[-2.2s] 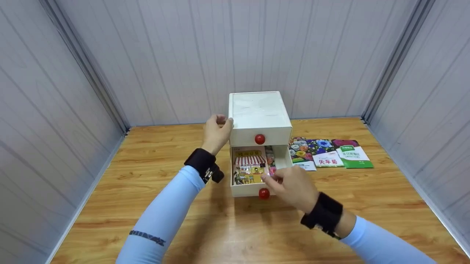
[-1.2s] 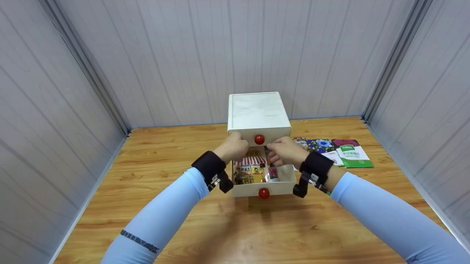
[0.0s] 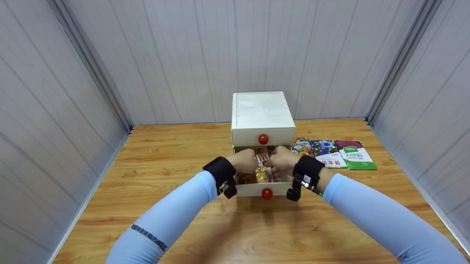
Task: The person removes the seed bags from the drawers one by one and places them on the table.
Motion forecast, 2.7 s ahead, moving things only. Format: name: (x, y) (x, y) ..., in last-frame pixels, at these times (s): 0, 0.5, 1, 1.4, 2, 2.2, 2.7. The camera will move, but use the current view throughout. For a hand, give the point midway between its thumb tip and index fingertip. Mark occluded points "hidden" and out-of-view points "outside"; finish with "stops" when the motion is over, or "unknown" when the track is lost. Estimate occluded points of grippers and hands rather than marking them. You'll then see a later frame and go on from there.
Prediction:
left hand: (251, 164) (250, 164) (244, 155) (243, 159) (248, 156) (249, 157) (253, 161)
right hand: (264, 164) (266, 165) (277, 160) (275, 164) (276, 164) (274, 167) (273, 164)

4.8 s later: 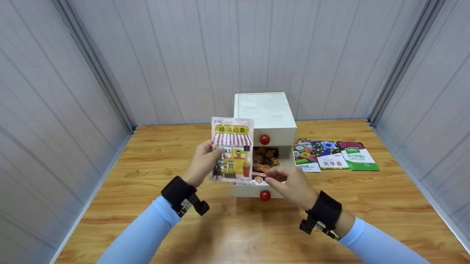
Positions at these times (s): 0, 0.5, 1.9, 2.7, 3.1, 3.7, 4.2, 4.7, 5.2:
pink seed bag with striped awning picture: (232, 150) (208, 137) (215, 148) (216, 153) stops
left hand: (222, 146) (197, 136) (205, 151) (204, 156) (205, 159) (204, 152) (205, 138) (221, 138) (244, 150)
right hand: (263, 176) (266, 185) (269, 184) (269, 184) (268, 184) (268, 185) (275, 161) (279, 148) (274, 154)

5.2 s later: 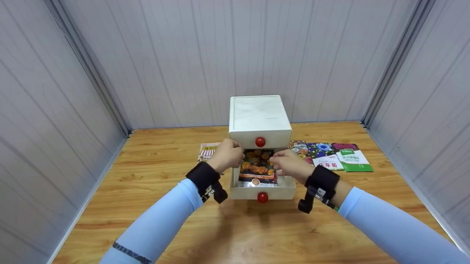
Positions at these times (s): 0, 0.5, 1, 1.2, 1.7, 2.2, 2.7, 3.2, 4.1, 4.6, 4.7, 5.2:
orange marigold seed bag: (258, 168) (258, 169) (258, 169) (259, 169) (259, 169) (262, 163) (261, 163) (262, 168) (263, 174) (260, 166) (259, 165) (241, 157)
left hand: (240, 152) (247, 155) (252, 158) (252, 158) (251, 160) (247, 157) (242, 158) (247, 166) (252, 172) (249, 161) (249, 160) (230, 151)
right hand: (270, 156) (264, 160) (264, 164) (262, 162) (266, 156) (270, 163) (269, 164) (270, 173) (274, 174) (268, 162) (267, 163) (265, 174)

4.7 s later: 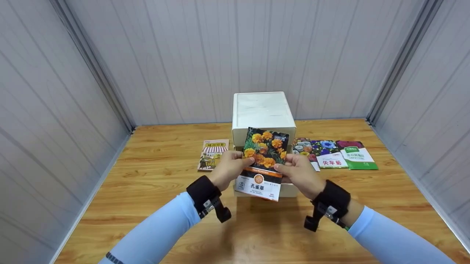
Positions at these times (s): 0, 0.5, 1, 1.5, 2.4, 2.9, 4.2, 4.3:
orange marigold seed bag: (262, 163) (244, 155) (217, 146) (195, 144) (183, 147) (188, 149) (188, 156) (186, 156)
left hand: (252, 157) (234, 148) (208, 140) (185, 139) (173, 150) (180, 153) stops
right hand: (271, 160) (268, 171) (267, 181) (269, 186) stops

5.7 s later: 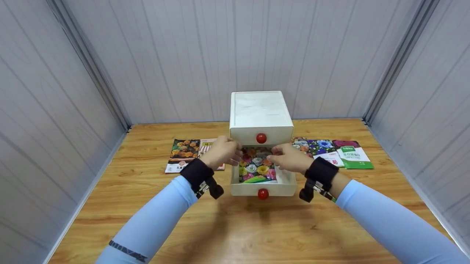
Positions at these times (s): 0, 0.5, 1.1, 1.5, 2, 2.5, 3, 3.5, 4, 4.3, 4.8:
seed bag with multicolored flowers: (257, 166) (258, 166) (260, 167) (260, 166) (261, 160) (258, 161) (260, 164) (262, 172) (258, 164) (253, 162) (227, 148)
left hand: (238, 147) (248, 152) (250, 155) (248, 150) (245, 154) (245, 156) (247, 158) (249, 175) (245, 161) (238, 158) (213, 143)
right hand: (266, 154) (264, 163) (263, 166) (267, 162) (270, 159) (267, 161) (273, 164) (275, 170) (272, 163) (267, 164) (261, 173)

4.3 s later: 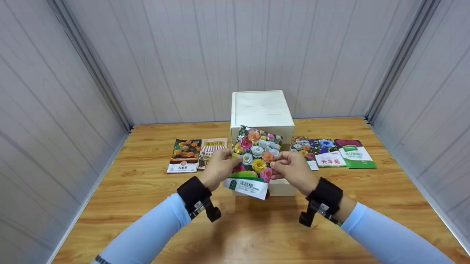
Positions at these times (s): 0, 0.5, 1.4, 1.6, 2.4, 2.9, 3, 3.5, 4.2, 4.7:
seed bag with multicolored flowers: (254, 161) (226, 147) (169, 141) (161, 143) (156, 148) (161, 151) (161, 151) (160, 155) stops
left hand: (239, 158) (214, 142) (150, 140) (143, 142) (143, 152) (143, 152) (144, 152) (149, 163) (154, 143) (184, 118)
right hand: (268, 163) (262, 173) (265, 185) stops

